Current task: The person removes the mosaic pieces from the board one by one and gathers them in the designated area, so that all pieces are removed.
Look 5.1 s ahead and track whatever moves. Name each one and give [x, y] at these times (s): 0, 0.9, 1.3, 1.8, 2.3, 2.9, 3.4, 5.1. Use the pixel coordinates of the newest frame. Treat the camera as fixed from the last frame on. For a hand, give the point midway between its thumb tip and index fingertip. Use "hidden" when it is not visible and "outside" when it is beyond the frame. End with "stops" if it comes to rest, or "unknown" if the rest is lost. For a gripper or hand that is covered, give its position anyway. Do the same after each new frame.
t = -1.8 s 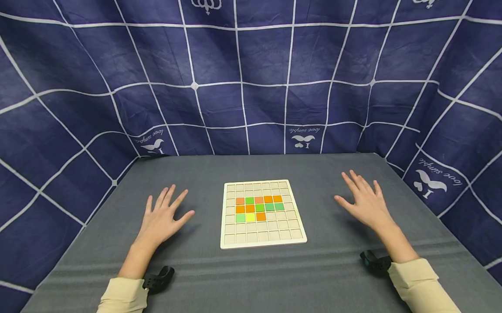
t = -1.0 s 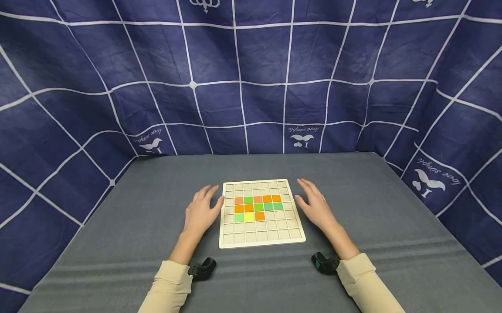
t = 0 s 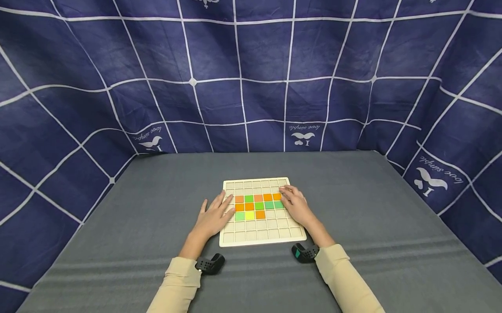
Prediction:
orange square mosaic tile: [277, 197] [277, 197] [278, 197] [279, 196] [297, 189] [302, 192] [302, 193] hidden
right hand: [278, 194] [278, 196] [278, 195] [279, 196] [298, 188] [302, 192] [303, 192] [299, 190]

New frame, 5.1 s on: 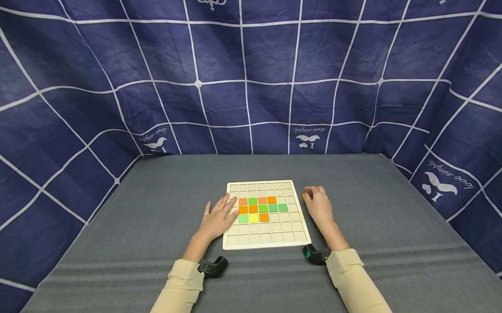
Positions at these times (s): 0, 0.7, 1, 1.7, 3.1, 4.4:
orange square mosaic tile: [271, 200] [271, 200] [271, 200] [271, 199] [274, 198] [320, 194]
right hand: [304, 192] [274, 198] [272, 199] [271, 199] [272, 198] [321, 190]

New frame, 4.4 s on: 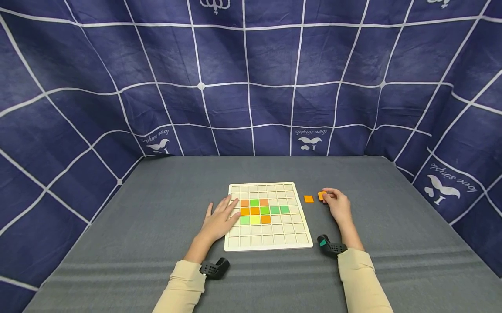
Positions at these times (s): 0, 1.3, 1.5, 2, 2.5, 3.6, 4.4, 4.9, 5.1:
right hand: [323, 192] [321, 194] [321, 195] [321, 195] [326, 192] [294, 192] [269, 202] [263, 201] [262, 202]

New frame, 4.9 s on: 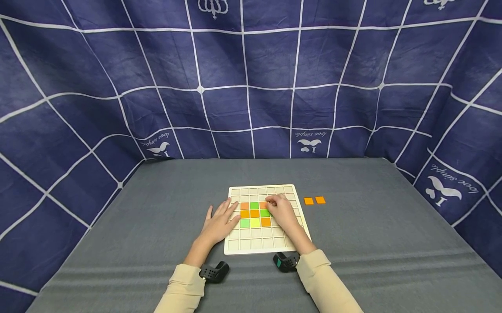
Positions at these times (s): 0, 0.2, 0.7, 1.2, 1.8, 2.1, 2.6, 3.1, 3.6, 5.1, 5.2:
salmon square mosaic tile: [264, 205] [263, 205] [264, 204] [264, 205] [269, 202] [281, 197] [316, 192] [334, 198] stops
right hand: [262, 204] [262, 204] [262, 205] [262, 206] [269, 199] [281, 194] [317, 189] [337, 194] [334, 197] [270, 199] [265, 201]

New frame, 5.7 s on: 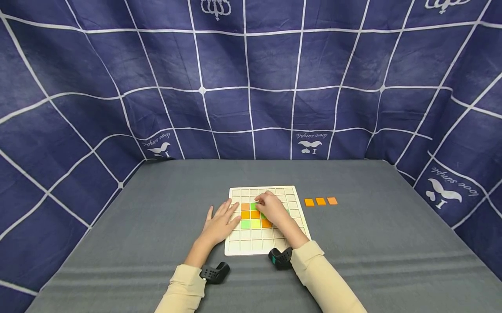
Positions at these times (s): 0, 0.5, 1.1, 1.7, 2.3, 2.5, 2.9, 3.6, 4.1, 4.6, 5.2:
green square mosaic tile: [254, 207] [254, 206] [254, 206] [262, 205] [290, 204] [306, 201] [338, 196] [342, 199] stops
right hand: [252, 205] [251, 207] [250, 207] [259, 205] [290, 200] [305, 198] [339, 193] [343, 196] [346, 196] [349, 195] [318, 188]

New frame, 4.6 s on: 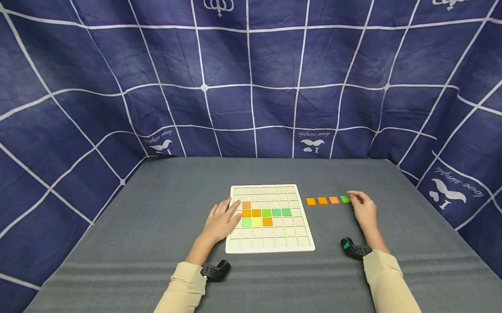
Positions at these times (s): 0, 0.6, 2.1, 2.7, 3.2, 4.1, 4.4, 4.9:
salmon square mosaic tile: [246, 205] [246, 205] [246, 205] [246, 206] [250, 203] [291, 200] [307, 199] [333, 197]
right hand: [351, 194] [320, 187] [246, 205] [244, 206] [248, 202] [289, 196] [306, 194] [335, 193]

